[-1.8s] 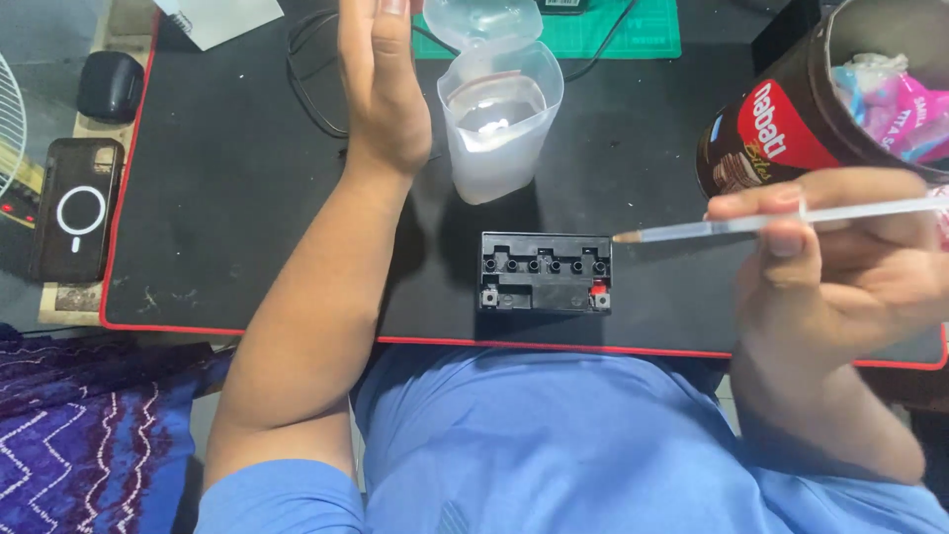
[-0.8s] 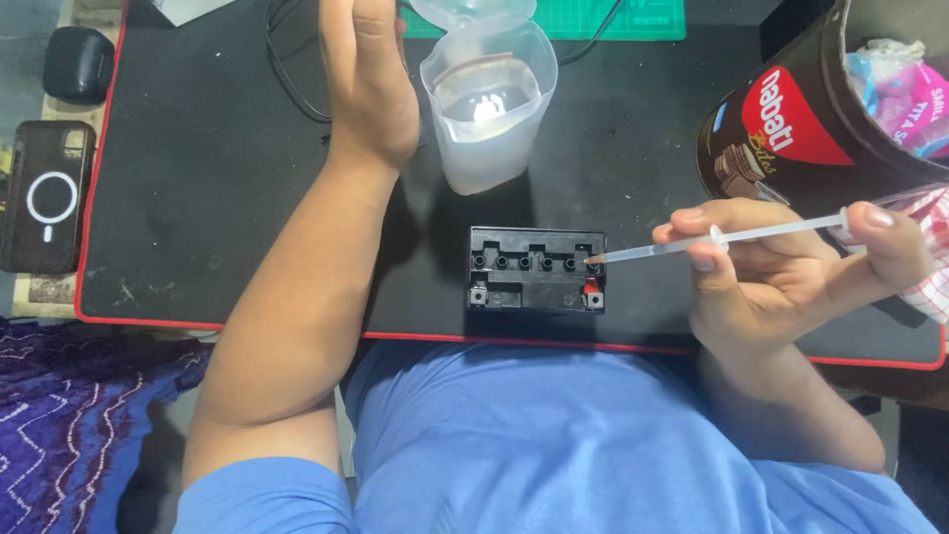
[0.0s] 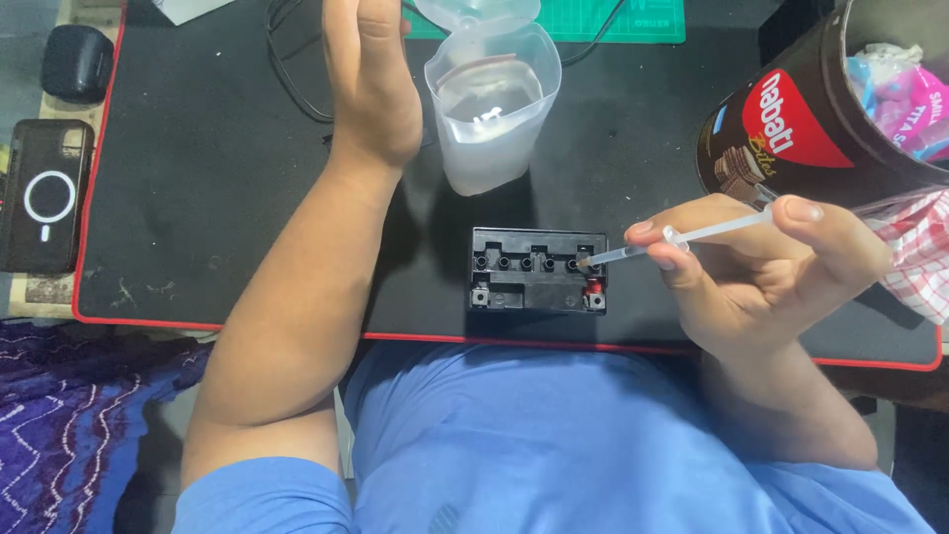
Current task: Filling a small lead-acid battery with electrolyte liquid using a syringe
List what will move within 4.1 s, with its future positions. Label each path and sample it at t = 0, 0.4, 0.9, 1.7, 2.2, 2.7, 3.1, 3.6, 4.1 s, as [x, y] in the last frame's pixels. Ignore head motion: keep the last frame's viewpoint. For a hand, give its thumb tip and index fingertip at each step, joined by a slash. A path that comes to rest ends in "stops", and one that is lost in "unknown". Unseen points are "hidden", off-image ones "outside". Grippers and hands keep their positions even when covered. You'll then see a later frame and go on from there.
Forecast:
thin clear plastic syringe: [667, 242] [667, 243] [666, 242] [662, 246] [659, 249] [653, 248] [660, 248] [658, 248] [700, 250]
left hand: outside/[407, 4] outside/[401, 10] outside/[398, 15] outside/[389, 23] outside/[400, 11] outside outside/[396, 13] outside/[401, 8] outside
right hand: [663, 244]/[793, 226] [669, 240]/[790, 230] [670, 243]/[777, 240] [670, 246]/[746, 245] [671, 251]/[732, 245] [672, 251]/[711, 244] [680, 245]/[743, 243] [679, 245]/[743, 243] [742, 249]/[818, 255]

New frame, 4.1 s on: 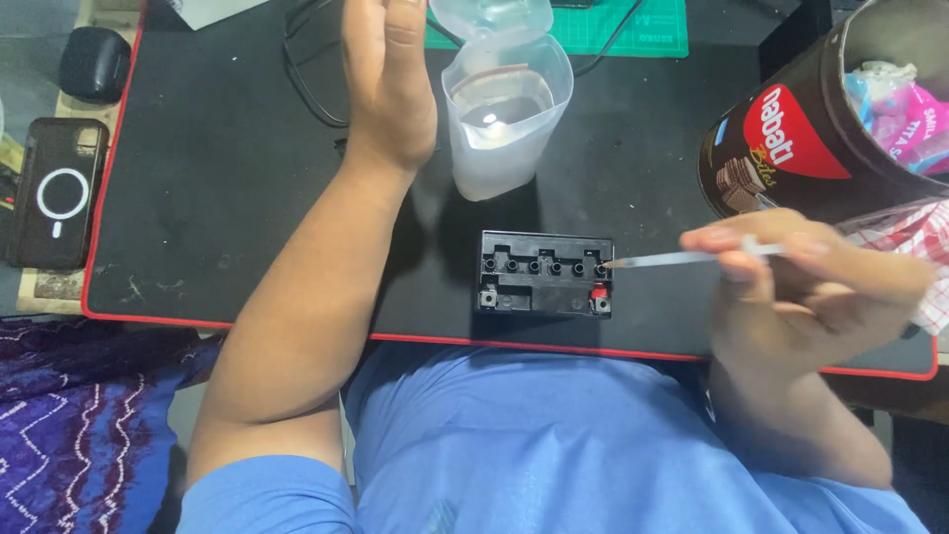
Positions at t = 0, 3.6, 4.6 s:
thin clear plastic syringe: [703, 255] outside [514, 7]
left hand: outside [510, 38]/[486, 0] outside
right hand: [744, 254]/[817, 261] outside outside

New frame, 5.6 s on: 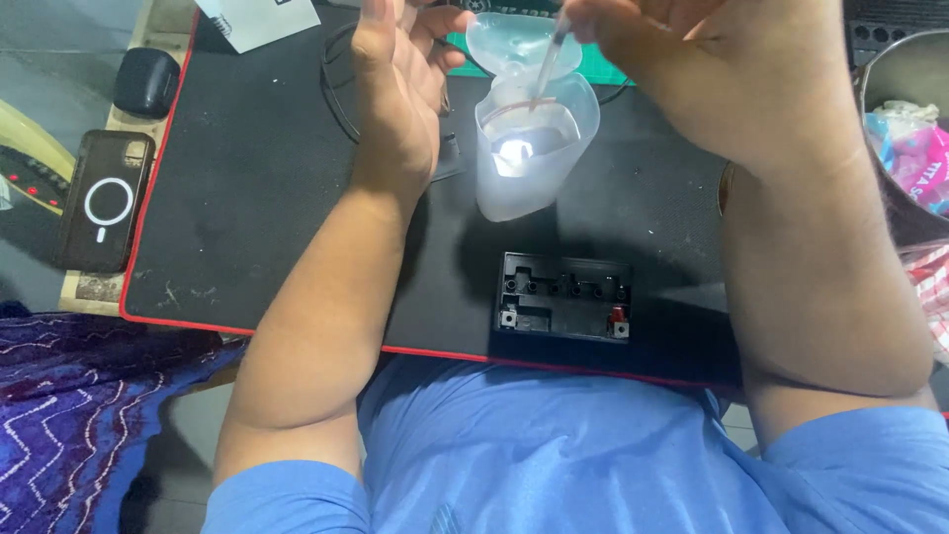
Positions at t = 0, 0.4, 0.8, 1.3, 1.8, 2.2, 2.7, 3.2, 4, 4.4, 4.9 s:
thin clear plastic syringe: [635, 45] [666, 45] [796, 246] [750, 263] [730, 278] [713, 282] [706, 280] [704, 280] [700, 281] [695, 282] [688, 284]
left hand: [374, 13]/outside [390, 21]/[453, 1] [421, 18]/[465, 10] [412, 24]/outside [415, 24]/[448, 8] [418, 25]/[452, 12] [417, 29]/[448, 11] [413, 26]/[446, 13] [418, 27]/[450, 13] [422, 30]/[457, 13] [431, 29]/[467, 15]

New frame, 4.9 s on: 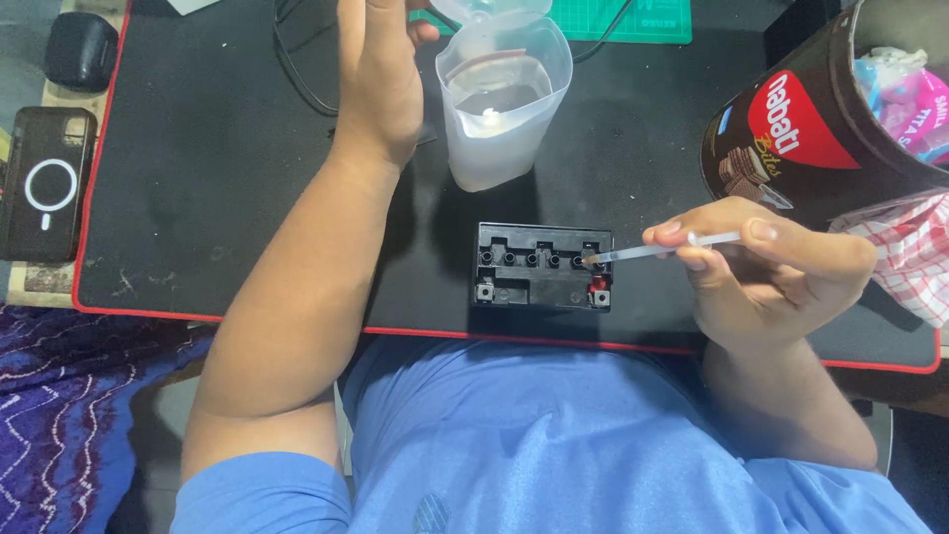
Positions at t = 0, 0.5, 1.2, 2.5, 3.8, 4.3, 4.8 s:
thin clear plastic syringe: [667, 248] [663, 248] [661, 249] [677, 244] outside outside outside
left hand: outside outside outside outside outside [508, 19]/outside [508, 15]/outside
right hand: [689, 252]/[769, 239] [691, 253]/[756, 239] [693, 250]/[746, 241] [720, 238]/[780, 230] outside outside outside

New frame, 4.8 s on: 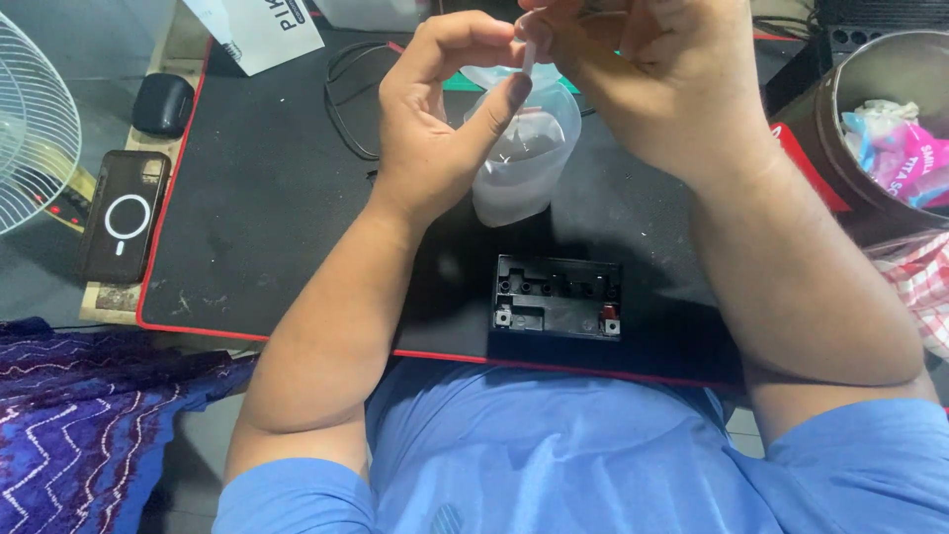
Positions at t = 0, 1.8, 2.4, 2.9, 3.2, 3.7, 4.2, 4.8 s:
thin clear plastic syringe: [528, 62] [536, 58] hidden hidden hidden [716, 233] [677, 250] [657, 268]
left hand: [527, 81]/[512, 39] [530, 81]/[501, 53] [382, 48]/[433, 17] unknown
right hand: [534, 29]/[537, 9] [530, 32]/[512, 22] [845, 67]/[828, 74] unknown

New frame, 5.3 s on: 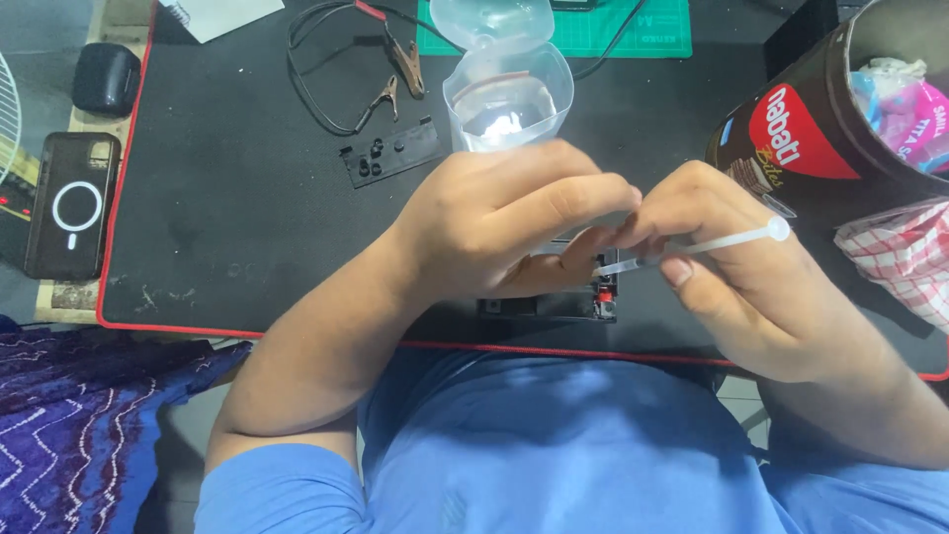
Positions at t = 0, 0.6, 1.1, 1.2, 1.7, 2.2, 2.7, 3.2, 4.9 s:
thin clear plastic syringe: [679, 252] [667, 241] [650, 237] [648, 238] [644, 244] [639, 249] [633, 252] [622, 255] [570, 105]
left hand: [599, 207]/[623, 200] [622, 264]/[590, 226] [619, 259]/[584, 226] [618, 260]/[587, 224] [625, 263]/[588, 225] [624, 263]/[590, 229] [621, 268]/[590, 226] [591, 210]/[554, 184] [510, 101]/[491, 83]
right hand: [674, 261]/[626, 244] [656, 249]/[656, 173] [639, 257]/[717, 186] [638, 259]/[714, 188] [642, 261]/[716, 199] [637, 255]/[665, 235] [642, 255]/[647, 245] [636, 247]/[650, 227] [584, 75]/[610, 34]

